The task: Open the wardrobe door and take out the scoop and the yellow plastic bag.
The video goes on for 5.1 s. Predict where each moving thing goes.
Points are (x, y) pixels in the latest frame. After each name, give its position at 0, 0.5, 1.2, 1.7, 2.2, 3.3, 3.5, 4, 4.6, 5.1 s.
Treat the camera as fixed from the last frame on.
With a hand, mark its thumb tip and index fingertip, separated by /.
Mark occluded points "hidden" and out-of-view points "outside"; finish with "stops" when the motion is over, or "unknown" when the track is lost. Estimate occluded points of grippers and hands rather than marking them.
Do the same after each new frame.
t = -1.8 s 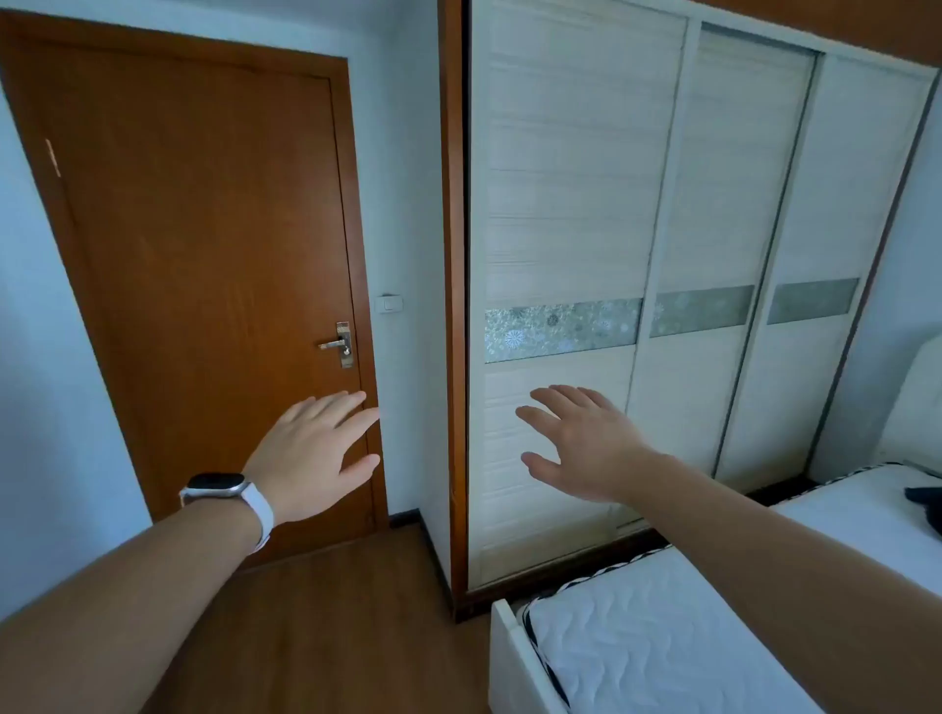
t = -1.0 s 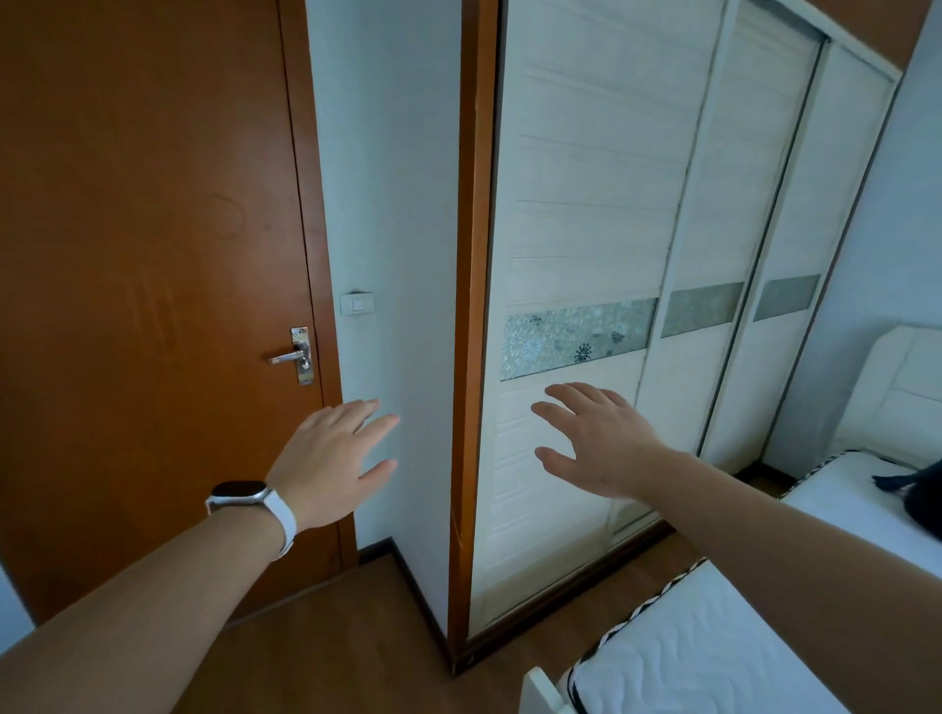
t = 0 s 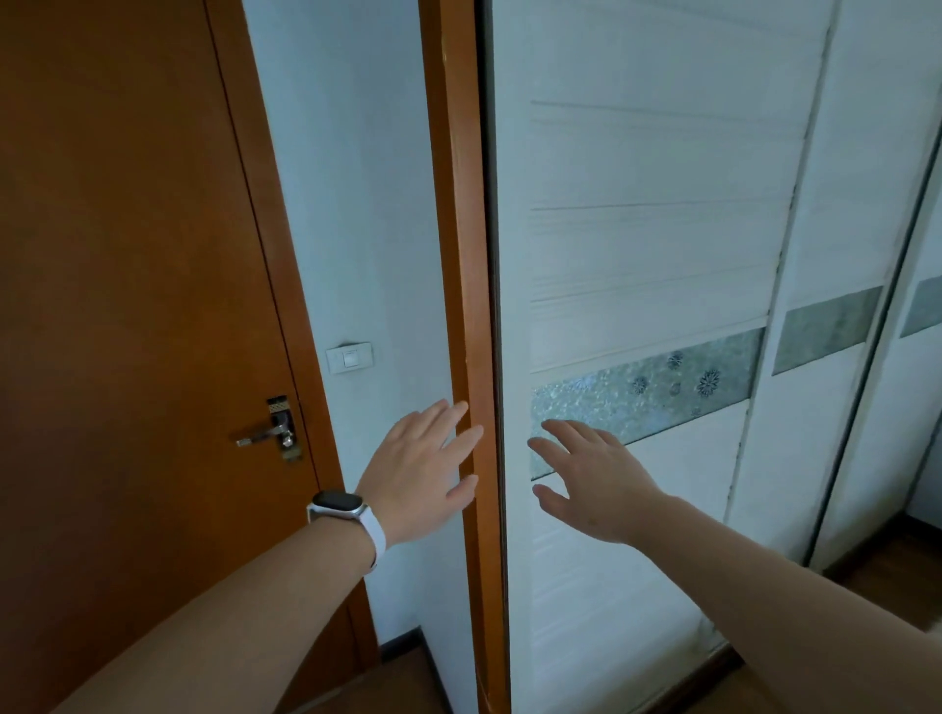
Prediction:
white sliding wardrobe door: (655, 339) (655, 339) (666, 348) (683, 345) (689, 342) (724, 336) (733, 334) (770, 518) stops
left hand: (479, 466)/(482, 417) (500, 402)/(507, 379) (499, 393)/(502, 371) (506, 391)/(503, 367) (499, 387)/(493, 365) (506, 388)/(500, 373) (538, 390)/(535, 372) (585, 424)/(571, 395) (608, 425)/(597, 410) (615, 439)/(603, 433)
right hand: (536, 485)/(532, 438) (518, 417)/(514, 385) (507, 405)/(511, 379) (539, 395)/(537, 370) (545, 395)/(542, 368) (603, 380)/(600, 355) (615, 377)/(613, 352) (633, 372)/(631, 347) (683, 358)/(685, 334) (727, 348)/(729, 326)

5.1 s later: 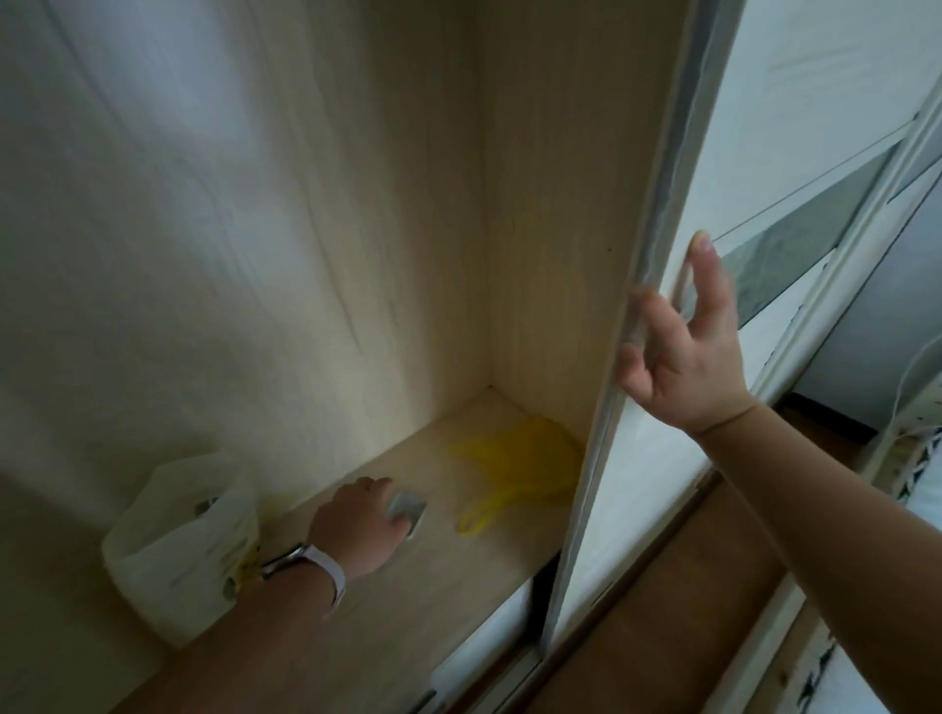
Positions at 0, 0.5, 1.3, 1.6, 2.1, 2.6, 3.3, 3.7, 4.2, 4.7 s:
gray slotted litter scoop: (406, 514) (406, 514) (406, 514) (406, 514) (406, 514) (400, 523) (380, 527) (350, 502) (294, 515) outside
yellow plastic bag: (523, 462) (523, 462) (523, 462) (523, 462) (523, 462) (523, 462) (479, 484) (416, 522) (355, 538) (279, 682)
left hand: (404, 508)/(393, 482) (432, 508)/(424, 495) (374, 523)/(365, 510) (389, 535)/(378, 524) (394, 551)/(380, 541) (392, 554)/(379, 551) (366, 547)/(361, 559) (334, 536)/(331, 547) (286, 575)/(283, 586) outside
right hand: (619, 333)/(628, 279) (648, 329)/(671, 270) (486, 475)/(495, 452) (486, 503)/(499, 491) (495, 523)/(491, 504) (511, 524)/(505, 509) (478, 524)/(478, 521) (455, 520)/(456, 515) (399, 535)/(407, 535) (321, 667)/(324, 657)

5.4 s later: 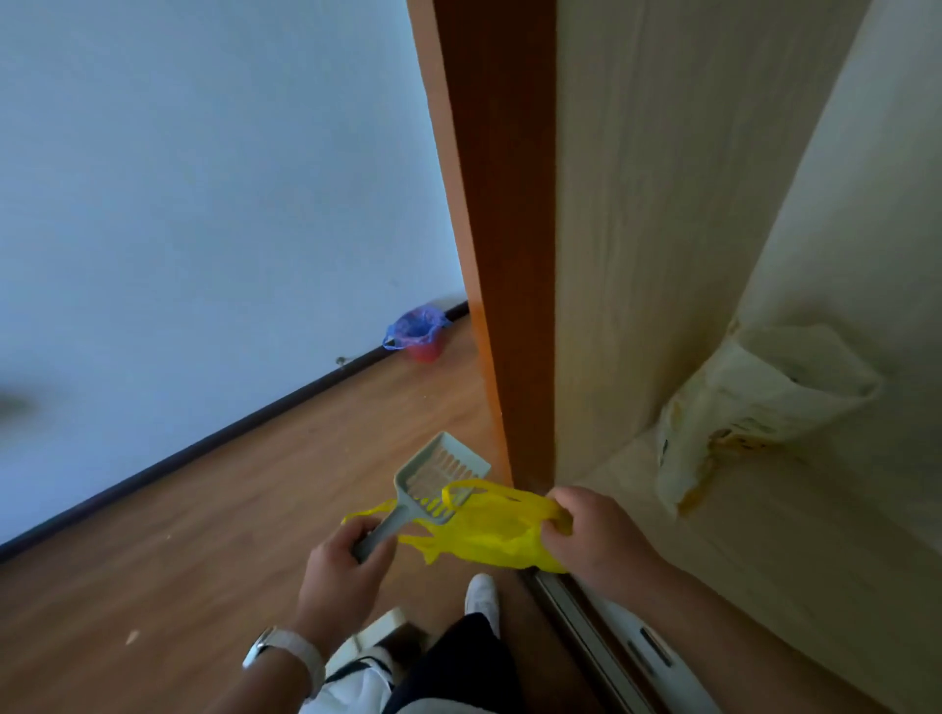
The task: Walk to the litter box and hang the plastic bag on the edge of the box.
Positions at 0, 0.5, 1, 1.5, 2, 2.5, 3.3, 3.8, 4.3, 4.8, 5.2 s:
gray slotted litter scoop: (431, 487) (411, 431) (369, 345) (323, 302) (222, 302) (151, 292) outside outside outside outside outside
yellow plastic bag: (489, 530) (433, 496) (370, 396) (328, 346) (238, 306) (185, 283) (18, 339) outside outside outside outside
left hand: (392, 541)/(391, 525) (384, 485)/(383, 484) (353, 380)/(351, 383) (311, 336)/(307, 333) (221, 338)/(218, 337) (155, 328)/(154, 323) outside outside outside outside outside
right hand: (544, 520)/(557, 523) (476, 470)/(495, 473) (405, 388)/(415, 391) (367, 336)/(368, 336) (280, 314)/(284, 306) (215, 295)/(221, 294) (59, 363)/(69, 357) outside outside outside outside

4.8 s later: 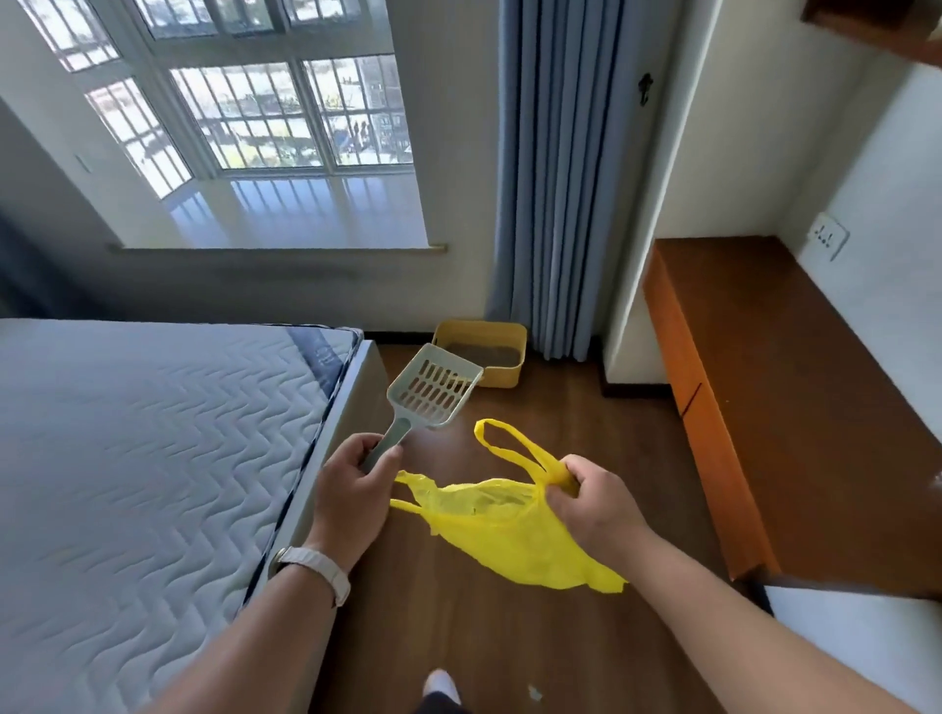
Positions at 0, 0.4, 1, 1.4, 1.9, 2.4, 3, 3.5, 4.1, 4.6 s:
gray slotted litter scoop: (427, 395) (399, 330) (389, 254) (398, 238) (429, 252) (447, 299) (464, 353) (472, 370) stops
yellow plastic bag: (511, 531) (458, 422) (415, 297) (436, 269) (458, 269) (466, 318) (474, 377) (487, 382) (491, 383) (489, 374)
left hand: (397, 449)/(397, 452) (374, 355)/(372, 354) (366, 262)/(365, 264) (383, 244)/(384, 246) (423, 251)/(421, 253) (439, 302)/(438, 303) (455, 356)/(456, 358) (467, 371)/(467, 374) (473, 373)/(473, 378) (473, 364)/(472, 363)
right hand: (547, 484)/(558, 500) (487, 372)/(495, 382) (439, 271)/(442, 279) (457, 254)/(460, 257) (475, 266)/(478, 269) (482, 317)/(484, 319) (482, 372)/(483, 374) (495, 371)/(495, 373) stops

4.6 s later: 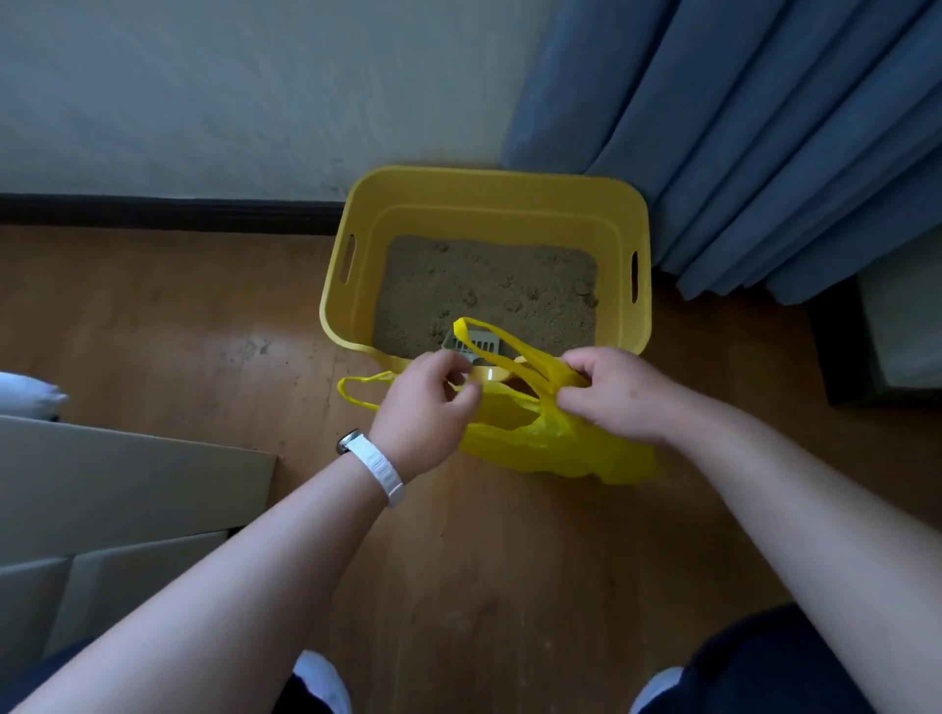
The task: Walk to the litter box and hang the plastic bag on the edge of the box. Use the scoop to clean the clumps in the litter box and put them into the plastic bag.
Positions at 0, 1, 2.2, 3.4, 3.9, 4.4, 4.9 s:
gray slotted litter scoop: (471, 347) (471, 347) (471, 347) (471, 347) (471, 347) (450, 345) (432, 322)
yellow plastic bag: (545, 434) (448, 434) (505, 448) (475, 449) (458, 452) (457, 445) (457, 435)
left hand: (476, 381)/(471, 368) (465, 394)/(469, 404) (435, 461)/(423, 471) (410, 478)/(436, 398) (394, 419)/(417, 351) (393, 355)/(387, 348) (386, 358)/(377, 353)
right hand: (559, 397)/(564, 403) (495, 422)/(482, 417) (568, 444)/(565, 419) (547, 497)/(530, 407) (495, 422)/(489, 386) (446, 362)/(456, 367) (469, 342)/(447, 343)

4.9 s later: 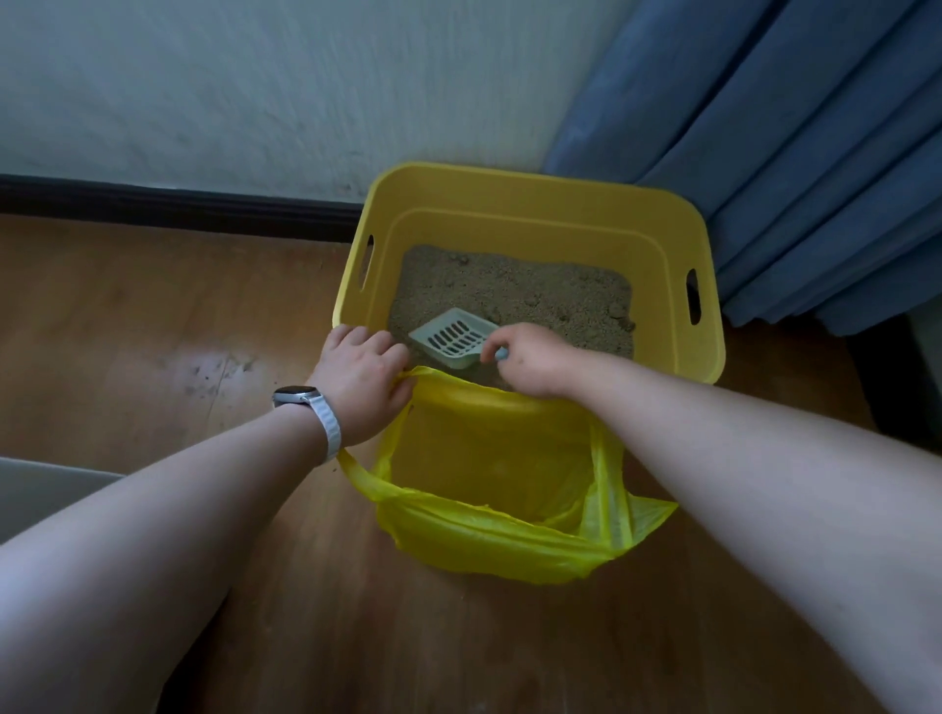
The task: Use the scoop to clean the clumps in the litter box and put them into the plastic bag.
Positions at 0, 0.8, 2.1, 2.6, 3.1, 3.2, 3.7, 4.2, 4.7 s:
gray slotted litter scoop: (459, 339) (582, 353) (588, 343) (547, 317) (491, 326) (483, 329) (450, 357) (433, 355) (463, 330)
yellow plastic bag: (493, 474) (493, 481) (502, 487) (511, 491) (512, 491) (512, 491) (519, 491) (518, 491) (503, 490)
left hand: (410, 378)/(397, 372) (401, 388)/(398, 375) (407, 400)/(400, 398) stops
right hand: (509, 362)/(482, 363) (623, 356)/(627, 357) (637, 347)/(633, 351) (579, 308)/(582, 319) (516, 312)/(518, 316) (504, 315)/(512, 321) (472, 359)/(489, 352) (463, 358)/(478, 352) (499, 339)/(507, 334)

